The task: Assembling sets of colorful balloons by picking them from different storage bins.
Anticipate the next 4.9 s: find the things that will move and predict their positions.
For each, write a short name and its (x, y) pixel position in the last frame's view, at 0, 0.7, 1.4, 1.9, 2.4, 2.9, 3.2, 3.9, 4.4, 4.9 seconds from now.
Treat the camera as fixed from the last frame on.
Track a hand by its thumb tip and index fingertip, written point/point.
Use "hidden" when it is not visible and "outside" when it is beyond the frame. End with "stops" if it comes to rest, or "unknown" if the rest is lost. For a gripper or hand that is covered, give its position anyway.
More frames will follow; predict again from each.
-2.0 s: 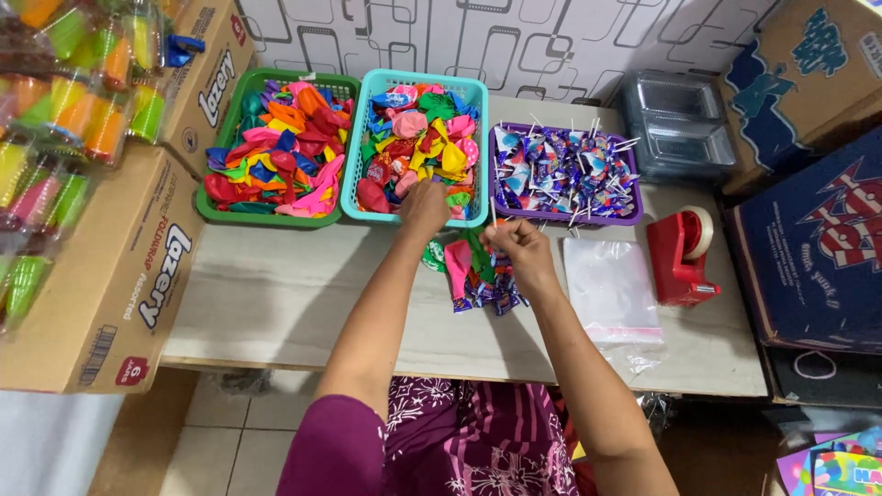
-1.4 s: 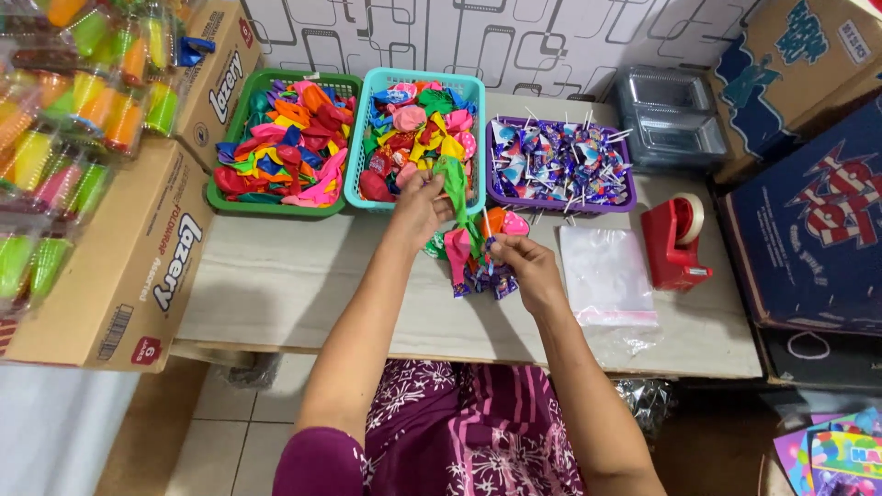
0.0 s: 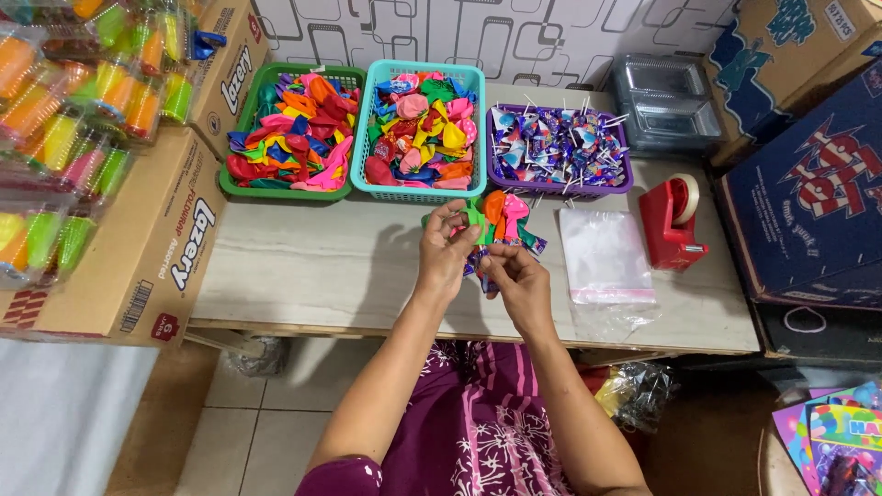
light green balloon: (474, 220) (480, 224) (482, 225) (496, 214) (480, 212) (477, 207) (481, 226) (499, 217) (493, 221) (493, 221)
purple wrapped lollipop: (481, 258) (486, 257) (488, 266) (489, 268) (479, 261) (474, 260) (481, 270) (503, 261) stops
left hand: (473, 227)/(456, 205) (482, 242)/(465, 210) (480, 251)/(484, 248) (478, 259)/(480, 257) (476, 257)/(469, 247) (469, 248)/(464, 242) (479, 259)/(475, 253) (486, 218)/(490, 207) (481, 194)/(487, 185) (497, 179)/(494, 165)
right hand: (485, 263)/(489, 250) (485, 262)/(492, 242) (494, 262)/(495, 259) (498, 251)/(502, 251) (483, 248)/(483, 244) (485, 247)/(487, 250) (489, 261)/(492, 251) (513, 214)/(514, 210) (516, 164)/(517, 164) (540, 172)/(535, 176)

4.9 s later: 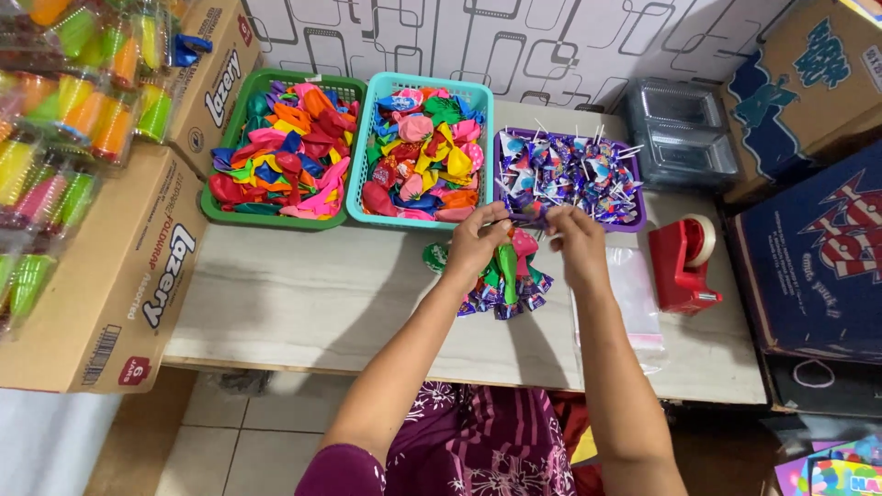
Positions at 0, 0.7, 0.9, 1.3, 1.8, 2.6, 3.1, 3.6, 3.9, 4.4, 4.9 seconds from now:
light pink balloon: hidden hidden hidden (412, 182) (425, 180) (464, 286) (441, 273) (453, 271) (456, 275) (469, 278) (485, 276)
purple wrapped lollipop: (536, 215) (488, 239) (488, 244) (478, 241) (479, 238) (504, 258) (483, 329) (479, 315) (479, 311) (484, 310) (491, 316)
left hand: (508, 222)/(504, 206) (479, 247)/(484, 239) (477, 251)/(481, 245) (413, 192)/(400, 176) (417, 162)/(409, 169) (470, 279)/(480, 276) (450, 269)/(462, 247) (475, 281)/(472, 255) (475, 281)/(470, 259) (483, 293)/(471, 265) (488, 302)/(485, 301)
right hand: (553, 216)/(547, 220) (488, 247)/(491, 235) (485, 246)/(486, 242) (476, 239)/(474, 240) (486, 229)/(481, 228) (507, 250)/(507, 244) (481, 325)/(480, 312) (479, 316)/(483, 296) (478, 315)/(491, 289) (483, 311)/(489, 292) (494, 305)/(498, 299)

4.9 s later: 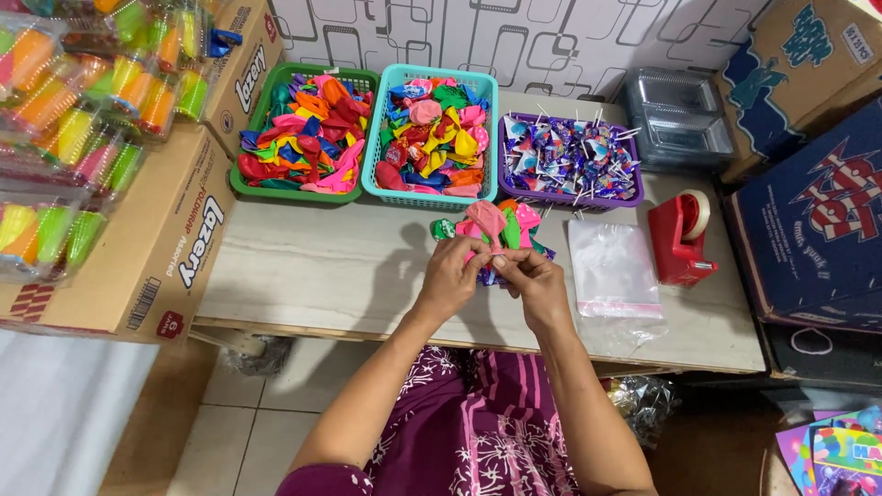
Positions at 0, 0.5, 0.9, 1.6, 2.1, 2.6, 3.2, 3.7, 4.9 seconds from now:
light pink balloon: (487, 222) (525, 217) (512, 212) (497, 210) (516, 217) stops
purple wrapped lollipop: hidden hidden hidden hidden hidden hidden hidden (567, 169) (486, 212)
left hand: (490, 254)/(488, 254) (502, 260)/(496, 241) (495, 253)/(488, 242) (486, 248)/(481, 246) (492, 227)/(496, 221) (499, 234)/(497, 224) (497, 191)/(504, 180) (498, 173)/(507, 150) (441, 174)/(445, 174)
right hand: (496, 260)/(500, 256) (506, 247)/(510, 249) (507, 244)/(506, 241) (505, 255)/(511, 246) (512, 246)/(519, 241) (504, 236)/(506, 221) (532, 169)/(544, 168) (567, 157)/(568, 162) (486, 205)/(485, 204)

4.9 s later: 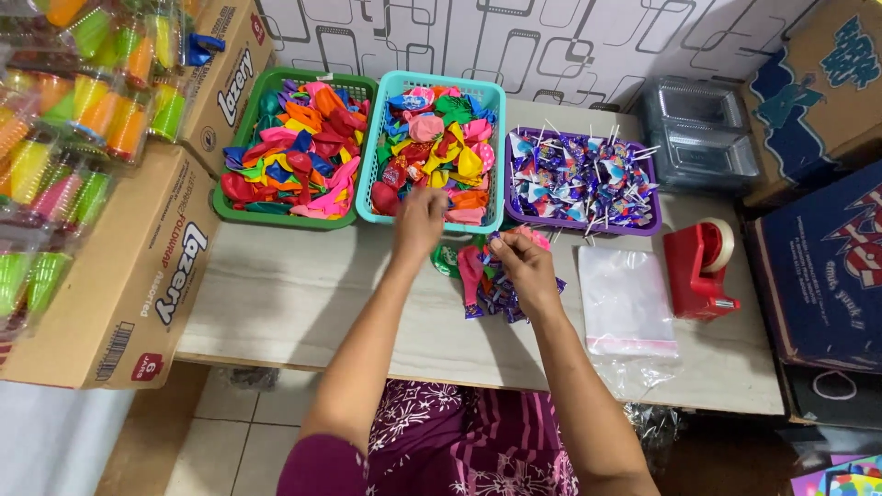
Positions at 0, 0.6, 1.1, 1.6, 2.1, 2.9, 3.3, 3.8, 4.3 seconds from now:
yellow balloon: (438, 180) (437, 166) (462, 222) (477, 241) (483, 244) (503, 256) (512, 258) stops
purple wrapped lollipop: (492, 248) (481, 261) (482, 282) (494, 285) (497, 289) (499, 307) (502, 311) (499, 292) (488, 292)
left hand: (443, 202)/(447, 201) (440, 180)/(437, 174) (481, 237)/(477, 209) (500, 265)/(487, 224) (493, 267)/(485, 228) (492, 281)/(493, 286) (491, 290)/(493, 293) (491, 277)/(487, 265) (487, 275)/(484, 268)
right hand: (493, 241)/(491, 238) (481, 259)/(481, 256) (482, 282)/(483, 276) (494, 285)/(494, 274) (491, 293)/(507, 263) (503, 292)/(506, 287) (508, 289)/(512, 285) (521, 276)/(522, 268) (511, 265)/(517, 270)

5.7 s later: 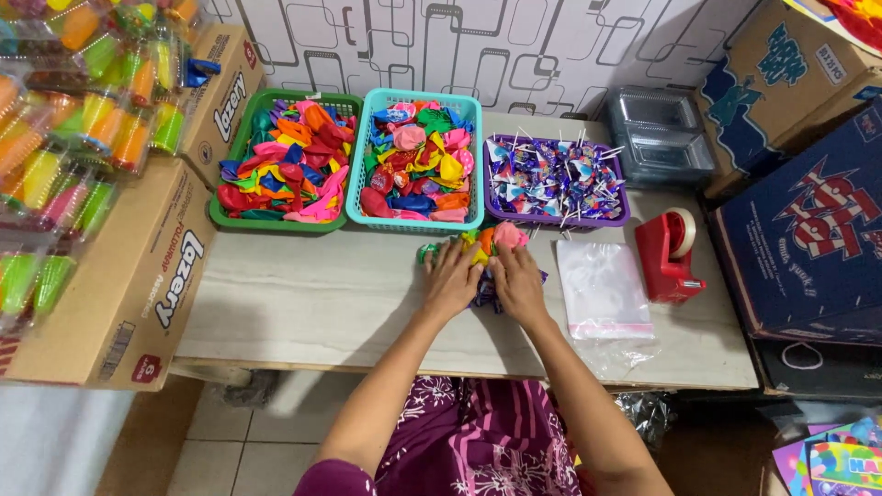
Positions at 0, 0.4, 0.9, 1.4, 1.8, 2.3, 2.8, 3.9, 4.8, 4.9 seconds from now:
dark blue balloon: hidden (412, 204) (412, 204) (412, 204) (412, 204) (412, 204) (412, 204) hidden (444, 257) (436, 257)
purple wrapped lollipop: hidden hidden (513, 187) (495, 218) (478, 245) (469, 270) (470, 254) (463, 234) (474, 292) (483, 298)
left hand: (480, 263)/(478, 245) (464, 218)/(470, 201) (471, 222)/(476, 209) (484, 222)/(485, 218) (471, 244)/(473, 239) (459, 263)/(456, 247) (460, 261)/(462, 250) (455, 228)/(458, 222) (458, 267)/(455, 274) (451, 262)/(451, 260)
right hand: (492, 259)/(497, 244) (527, 196)/(521, 186) (517, 185)/(516, 177) (507, 220)/(517, 222) (480, 253)/(482, 234) (469, 278)/(479, 261) (464, 262)/(472, 248) (470, 235)/(468, 228) (466, 296)/(468, 284) (478, 299)/(479, 286)

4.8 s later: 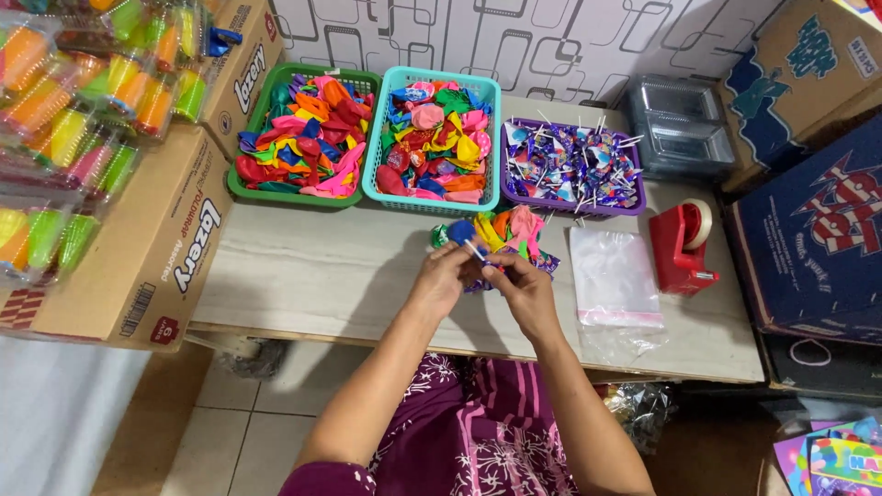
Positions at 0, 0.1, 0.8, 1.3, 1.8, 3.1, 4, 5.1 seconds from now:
dark blue balloon: (460, 231) (452, 231) (469, 233) (479, 241) (501, 242) (506, 218) (500, 244) (489, 225)
purple wrapped lollipop: (491, 266) (499, 272) (503, 295) (498, 301) (503, 298) (503, 279) (494, 287) hidden
left hand: (475, 241)/(471, 248) (469, 235)/(468, 234) (500, 266)/(490, 255) (509, 280)/(496, 271) (502, 284)/(501, 274) (494, 266)/(489, 256) (487, 275)/(487, 269) (472, 224)/(478, 218)
right hand: (482, 269)/(484, 257) (494, 272)/(496, 260) (502, 294)/(504, 272) (503, 295)/(516, 267) (510, 291)/(513, 278) (518, 262)/(517, 257) (498, 282)/(504, 271) (533, 219)/(535, 207)

